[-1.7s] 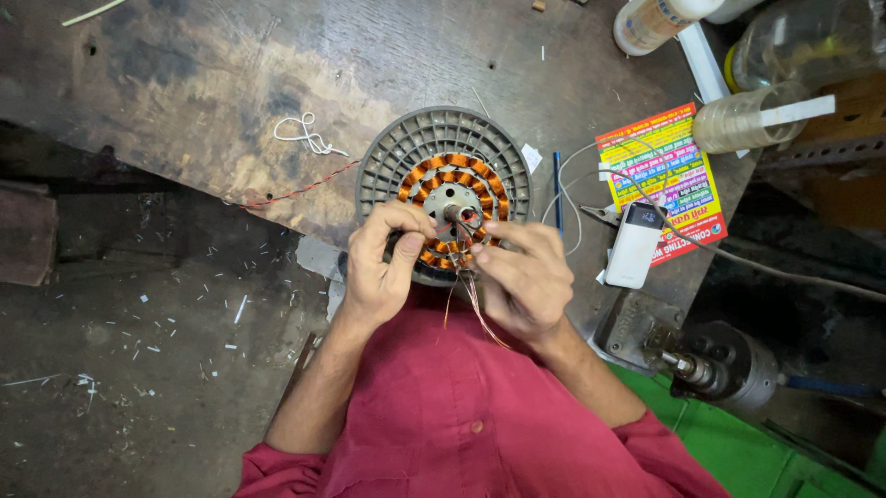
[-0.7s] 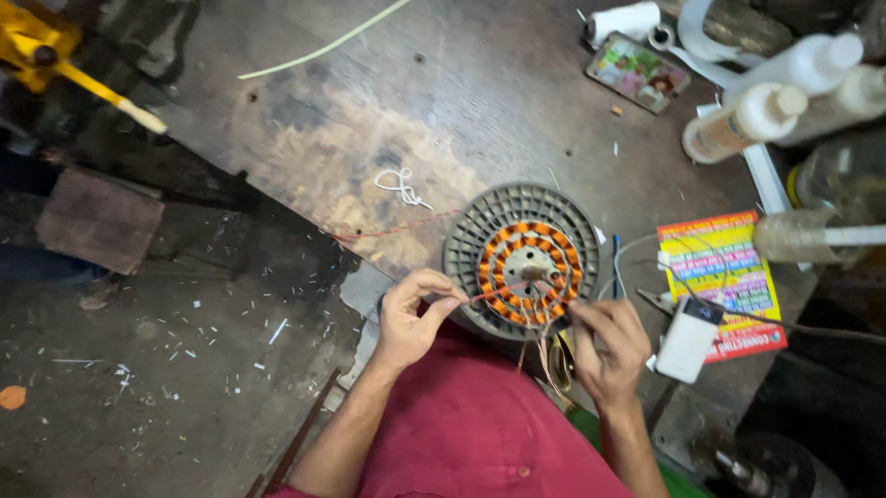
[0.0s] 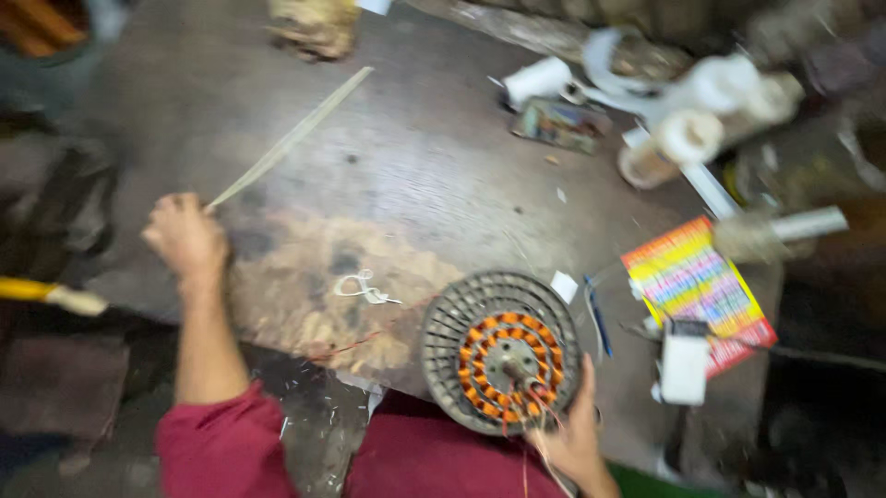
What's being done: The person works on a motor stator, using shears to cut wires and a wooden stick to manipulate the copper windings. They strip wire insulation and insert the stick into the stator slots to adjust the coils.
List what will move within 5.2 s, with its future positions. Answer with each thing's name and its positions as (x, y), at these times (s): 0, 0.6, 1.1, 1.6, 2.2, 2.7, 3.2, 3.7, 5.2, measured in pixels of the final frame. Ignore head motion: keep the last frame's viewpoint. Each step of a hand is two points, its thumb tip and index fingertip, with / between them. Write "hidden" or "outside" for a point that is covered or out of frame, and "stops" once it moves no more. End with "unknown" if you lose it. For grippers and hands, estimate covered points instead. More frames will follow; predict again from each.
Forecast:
copper-wound motor stator on round grey base: (503, 356) (476, 267) (476, 285) stops
brass-handled shears: (557, 453) (557, 453) (608, 445) (613, 470) outside outside outside (542, 493) (581, 487)
long cream insulation sleeve: (291, 138) (344, 318) outside (630, 429) (563, 422) (568, 411) (606, 422) (592, 431) (599, 383)
left hand: (209, 208)/(196, 203) (323, 420)/(324, 402) outside (493, 465)/(500, 469) (440, 464)/(448, 460) (459, 475)/(465, 476) (497, 455)/(506, 459) (493, 451)/(500, 454) (513, 442)/(519, 440)
right hand: (525, 425)/(586, 356) (500, 326)/(534, 278) (600, 479)/(606, 443) outside/(615, 483) outside outside outside outside outside

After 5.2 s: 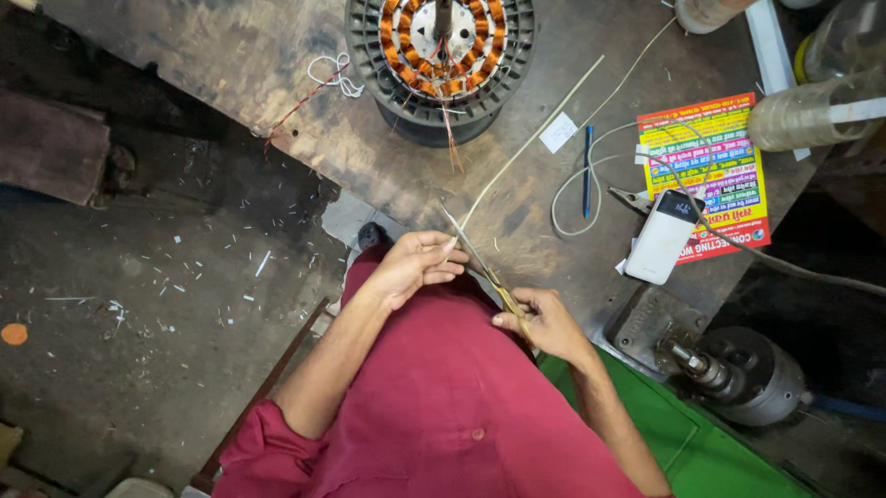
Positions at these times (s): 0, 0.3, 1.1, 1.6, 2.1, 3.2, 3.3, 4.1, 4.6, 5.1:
brass-handled shears: (496, 282) (495, 286) (487, 278) (552, 275) (531, 288) (499, 276) (498, 276) (557, 260) (556, 290) (539, 271)
long cream insulation sleeve: (526, 144) (523, 162) (538, 150) (547, 149) (542, 169) (532, 181) (533, 182) (544, 160) (561, 143) (546, 153)
left hand: (450, 242)/(458, 245) (446, 253)/(453, 256) (447, 250)/(452, 255) (458, 232)/(460, 225) (454, 245)/(457, 246) (445, 255)/(454, 250) (444, 256)/(453, 253) (460, 223)/(457, 222) (459, 219)/(458, 217) (464, 237)/(469, 238)
right hand: (494, 321)/(513, 321) (517, 321)/(528, 325) (489, 321)/(506, 321) (565, 321)/(561, 326) (533, 324)/(545, 327) (520, 319)/(519, 321) (513, 321)/(520, 322) (555, 308)/(557, 312) (563, 342)/(570, 340) (540, 318)/(546, 319)

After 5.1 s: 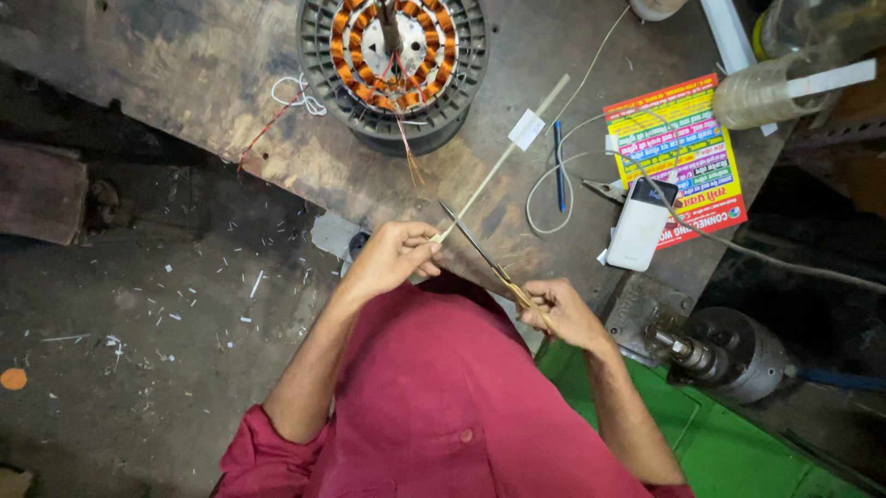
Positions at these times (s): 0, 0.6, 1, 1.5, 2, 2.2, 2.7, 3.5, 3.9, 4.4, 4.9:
copper-wound motor stator on round grey base: (393, 53) (393, 53) (393, 53) (393, 53) (393, 53) (393, 53) (393, 53) (390, 67) (392, 136) stops
brass-handled shears: (503, 274) (505, 279) (503, 266) (509, 204) (496, 263) stops
long cream insulation sleeve: (504, 156) (539, 184) (531, 121) stops
left hand: (436, 244)/(442, 245) (455, 248)/(461, 251) (454, 238)/(466, 229) (368, 338)/(389, 312) (382, 290)/(395, 250) (413, 288)/(424, 243) (432, 288)/(433, 241) (306, 128)/(325, 98) (277, 226)/(288, 229) (305, 188)/(331, 148) (349, 240)/(387, 162)
right hand: (519, 318)/(527, 318) (507, 326)/(526, 321) (500, 308)/(519, 312) (495, 265)/(518, 237) (456, 267)/(471, 235) (463, 261)/(475, 227) (435, 290)/(433, 270) (511, 131)/(504, 149) (513, 188)/(516, 168) (438, 197)/(432, 180) (431, 192)/(423, 176)

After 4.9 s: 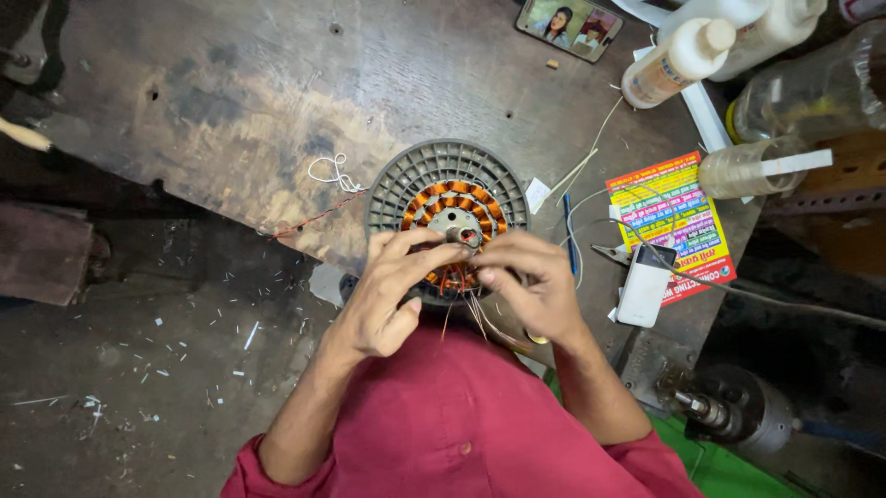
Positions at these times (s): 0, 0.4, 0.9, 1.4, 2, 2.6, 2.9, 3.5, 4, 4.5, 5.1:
short cream sleeve piece: hidden hidden hidden hidden hidden hidden hidden (511, 248) (506, 261) (510, 249) (484, 249)
left hand: (414, 319)/(452, 249) (416, 301)/(444, 242) (430, 290)/(450, 261) (441, 260)/(442, 248) (468, 278)/(471, 260) (475, 274)/(477, 266) (476, 276)/(477, 266) (478, 273)/(479, 263) (482, 268)/(476, 254) (469, 251)/(455, 238) (478, 257)/(488, 231)
right hand: (485, 272)/(478, 259) (482, 283)/(464, 263) (475, 279)/(460, 259) (452, 283)/(450, 260) (481, 270)/(484, 262) (497, 266)/(489, 254) (489, 262)/(487, 257) (516, 252)/(523, 228) (501, 263)/(506, 241) (505, 252)/(518, 229) (519, 255)/(523, 248)

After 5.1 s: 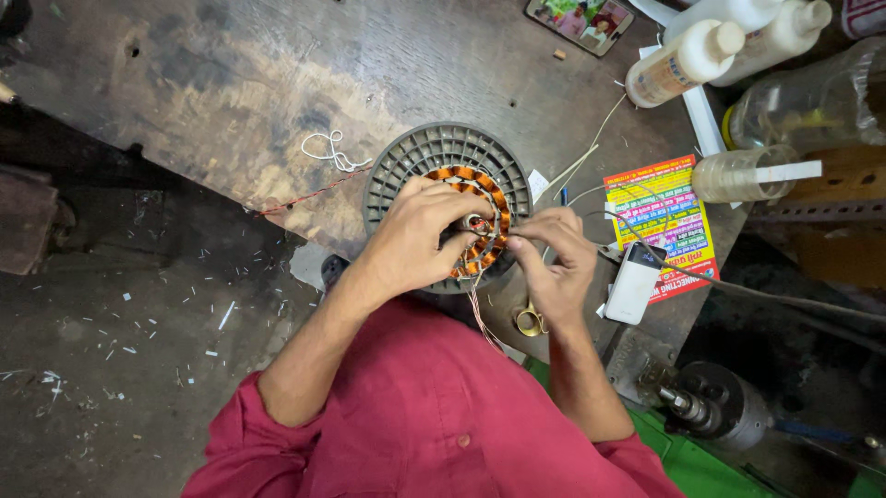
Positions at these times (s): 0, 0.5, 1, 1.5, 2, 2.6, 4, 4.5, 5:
short cream sleeve piece: (479, 231) (461, 241) stops
short cream sleeve piece: hidden hidden hidden hidden (529, 223) (515, 235) (465, 243) stops
left hand: (473, 239)/(486, 213) (433, 246)/(443, 215) (448, 257)/(465, 238) (469, 253)/(467, 242) (473, 257)/(472, 247) (474, 257)/(475, 246) (426, 280)/(424, 246) (431, 258)/(427, 250) (429, 229)/(433, 207)
right hand: (514, 240)/(519, 233) (515, 271)/(504, 249) (471, 263)/(470, 251) (541, 219)/(527, 199) (534, 221)/(545, 202) (526, 232)/(537, 220) (474, 268)/(494, 276) (460, 277)/(460, 248) (478, 248)/(482, 241)

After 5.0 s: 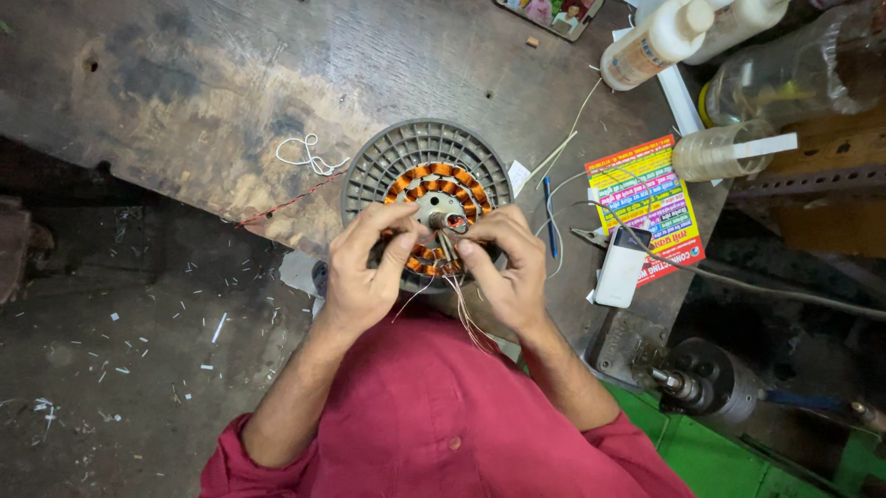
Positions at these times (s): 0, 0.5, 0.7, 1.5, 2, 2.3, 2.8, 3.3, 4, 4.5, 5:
short cream sleeve piece: hidden hidden hidden hidden hidden hidden (517, 227) (517, 232) (487, 244) (467, 246) (471, 251)
left hand: (411, 231)/(413, 208) (453, 262)/(452, 247) (458, 257)/(455, 252) (454, 252)/(452, 247) (459, 253)/(457, 248) (454, 254)/(451, 251) (462, 259)/(457, 256) (466, 259)/(458, 255) (468, 257)/(450, 240) (450, 259)/(445, 241) (421, 254)/(413, 248)
right hand: (462, 245)/(465, 238) (459, 262)/(462, 251) (470, 258)/(473, 247) (612, 442)/(667, 414) (617, 389)/(676, 364) (631, 344)/(679, 311) (521, 233)/(532, 207) (517, 238)/(536, 213) (487, 250)/(503, 231) (481, 258)/(489, 248) (494, 261)/(509, 259)

